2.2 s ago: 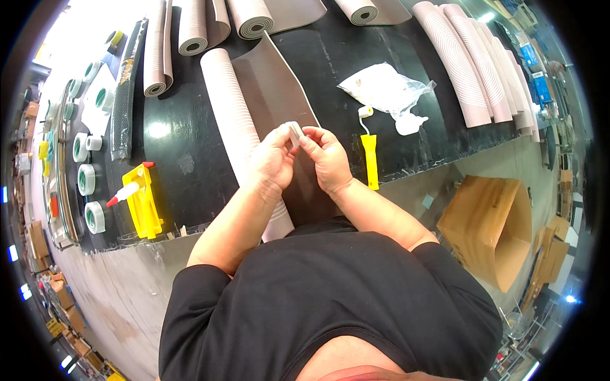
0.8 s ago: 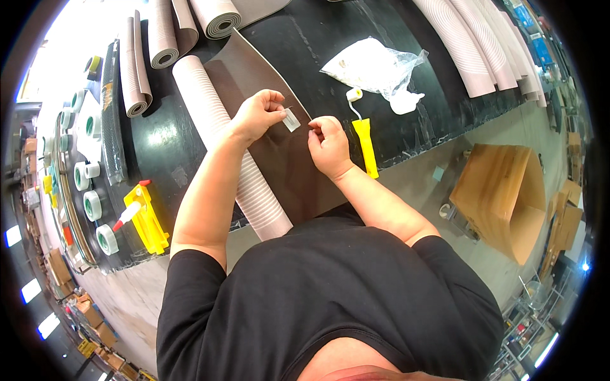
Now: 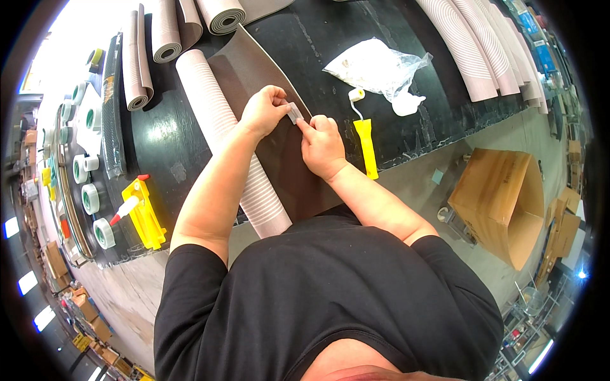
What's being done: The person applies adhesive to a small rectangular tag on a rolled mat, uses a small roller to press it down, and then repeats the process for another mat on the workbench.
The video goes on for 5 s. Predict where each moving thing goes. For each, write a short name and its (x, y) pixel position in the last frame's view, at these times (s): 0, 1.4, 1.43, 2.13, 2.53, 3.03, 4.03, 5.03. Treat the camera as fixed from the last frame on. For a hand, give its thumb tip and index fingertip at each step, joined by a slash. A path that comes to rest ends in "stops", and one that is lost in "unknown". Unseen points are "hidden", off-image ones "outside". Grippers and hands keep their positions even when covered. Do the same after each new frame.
pink and brown rolled mat: (257, 143) (261, 136) (262, 136) (267, 135) stops
small roller with yellow handle: (364, 135) (365, 135) (366, 134) (322, 144) (319, 140) (316, 143) (318, 131) (323, 144)
left hand: (289, 107)/(284, 96) (276, 91)/(294, 82) (277, 91)/(296, 81) (280, 88)/(299, 81) stops
right hand: (306, 134)/(298, 123) (360, 153)/(373, 129) (364, 157)/(379, 133) (333, 169)/(331, 140) (332, 165)/(334, 138) (327, 163)/(330, 137) (328, 152)/(330, 131) (332, 165)/(337, 137)

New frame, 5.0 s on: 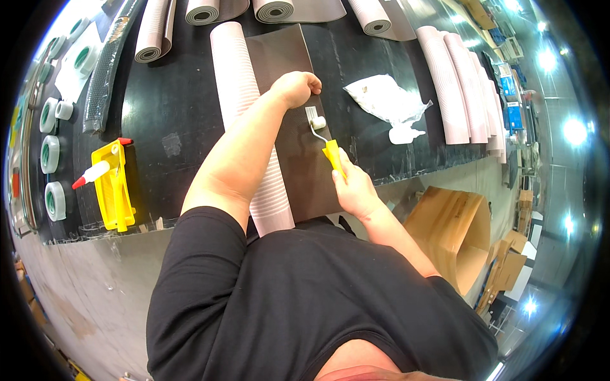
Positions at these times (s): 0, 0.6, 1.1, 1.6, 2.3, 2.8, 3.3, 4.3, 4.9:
small roller with yellow handle: (332, 152) (328, 148) (325, 140) (339, 159) (329, 138) (331, 143) (331, 148) (327, 145) (325, 145)
right hand: (336, 173)/(342, 150) (332, 169)/(337, 146) (329, 160)/(334, 137) (343, 180)/(347, 156) (334, 158)/(338, 136) (335, 164)/(340, 141) (335, 170)/(339, 146) (333, 166)/(336, 144) (330, 165)/(334, 142)

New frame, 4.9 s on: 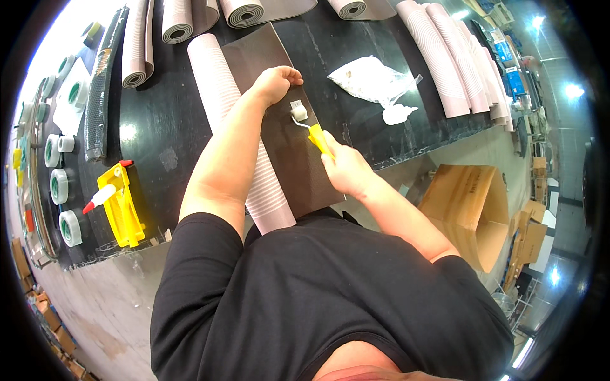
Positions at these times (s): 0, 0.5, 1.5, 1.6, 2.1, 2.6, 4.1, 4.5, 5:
pink and brown rolled mat: (264, 130) (264, 130) (264, 130) (264, 130) (264, 130) (264, 130) (295, 68) outside outside
small roller with yellow handle: (317, 136) (316, 134) (313, 126) (318, 135) (312, 122) (328, 154) (385, 123) outside (456, 22)
left hand: (284, 86)/(300, 80) (286, 86)/(301, 80) (287, 85)/(301, 80) (287, 85)/(302, 80) (286, 86)/(302, 80) (286, 85)/(302, 80) (288, 134)/(251, 93) outside outside
right hand: (325, 156)/(326, 132) (324, 154)/(326, 131) (319, 145)/(323, 124) (324, 153)/(328, 131) (317, 139)/(322, 120) (333, 173)/(336, 150) (369, 149)/(381, 138) (453, 14)/(456, 11) (451, 29)/(452, 32)

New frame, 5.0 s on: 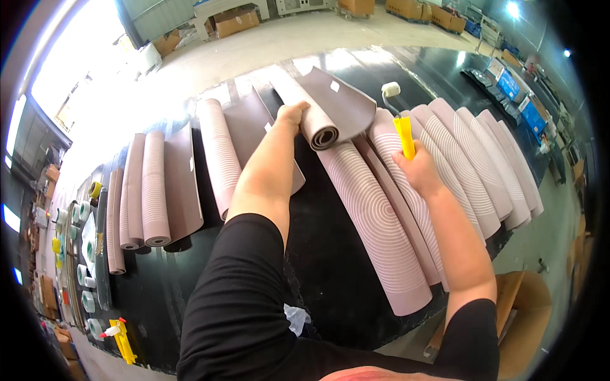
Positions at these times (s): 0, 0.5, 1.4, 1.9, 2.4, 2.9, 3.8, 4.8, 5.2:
pink and brown rolled mat: (317, 105) (312, 102) (304, 125) stops
pink and brown rolled mat: (372, 219) (372, 219) (409, 274) (152, 348) (169, 335) (171, 333) (170, 339) (175, 330) (176, 329)
small roller with yellow handle: (404, 130) (381, 228) (451, 340) outside (310, 380) (337, 308) (294, 355) stops
left hand: (311, 103)/(305, 107) (326, 116)/(293, 117) (421, 280)/(418, 271) (165, 345)/(163, 315) (170, 344)/(168, 333) (192, 357)/(195, 344) (157, 358)/(140, 340) (189, 346)/(187, 332) (190, 345)/(188, 332)
right hand: (397, 153)/(403, 152) (383, 249)/(392, 235) (418, 348)/(424, 339) outside (298, 366)/(307, 364) (343, 312)/(357, 303) (201, 341)/(199, 332) (283, 309)/(280, 295) (282, 307)/(282, 292)

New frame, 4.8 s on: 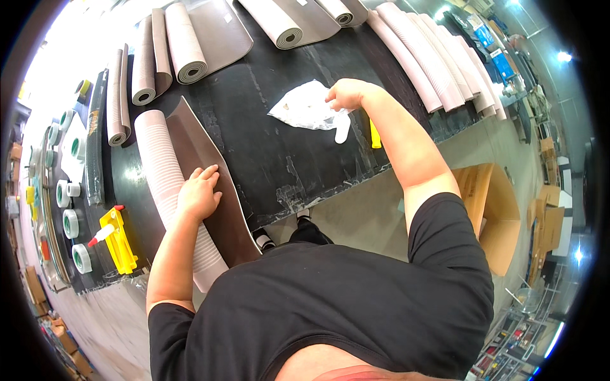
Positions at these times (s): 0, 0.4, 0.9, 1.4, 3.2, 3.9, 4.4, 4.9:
small white rectangular tag: hidden hidden hidden hidden (230, 144) (217, 200) (220, 198) (222, 197)
left hand: (218, 195)/(216, 176) (219, 194)/(217, 176) (219, 194)/(217, 176) (222, 190)/(221, 175) (224, 180)/(224, 170) (216, 207)/(213, 189) (214, 199)/(213, 175) (218, 197)/(220, 178)
right hand: (338, 108)/(329, 103) (333, 110)/(329, 103) (330, 109)/(321, 103) (329, 97)/(326, 98) (241, 145)/(238, 138) (227, 201)/(221, 195) (225, 194)/(227, 191) (225, 191)/(224, 180)

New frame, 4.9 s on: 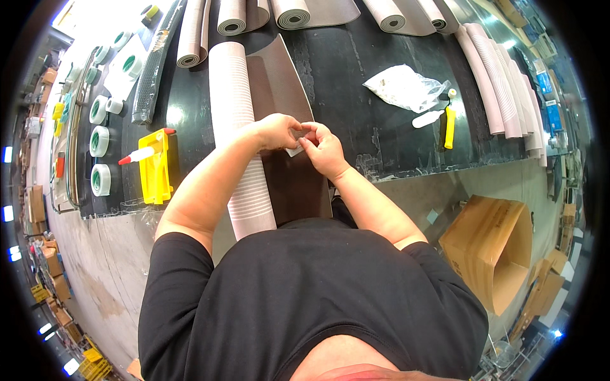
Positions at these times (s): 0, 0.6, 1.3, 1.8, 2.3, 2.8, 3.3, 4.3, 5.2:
small white rectangular tag: (295, 147) (324, 115) (321, 112) (326, 112) (317, 94) (326, 93) (336, 93) (339, 89) (343, 91)
white glue bottle: (426, 119) (426, 119) (426, 119) (438, 145) (330, 147) (349, 135) (369, 116) (345, 132) (357, 125)
left hand: (293, 145)/(297, 128) (323, 113)/(323, 113) (323, 110)/(326, 113) (324, 112)/(326, 115) (312, 95)/(314, 97) (326, 96)/(331, 99) (334, 95)/(337, 98) (340, 92)/(343, 93) (342, 90)/(346, 93)
right hand: (302, 141)/(304, 130) (333, 149)/(342, 126) (436, 132)/(442, 123) (424, 149)/(430, 142) (342, 152)/(326, 141) (361, 145)/(349, 130) (382, 120)/(370, 113) (360, 133)/(347, 126) (352, 126)/(348, 123)

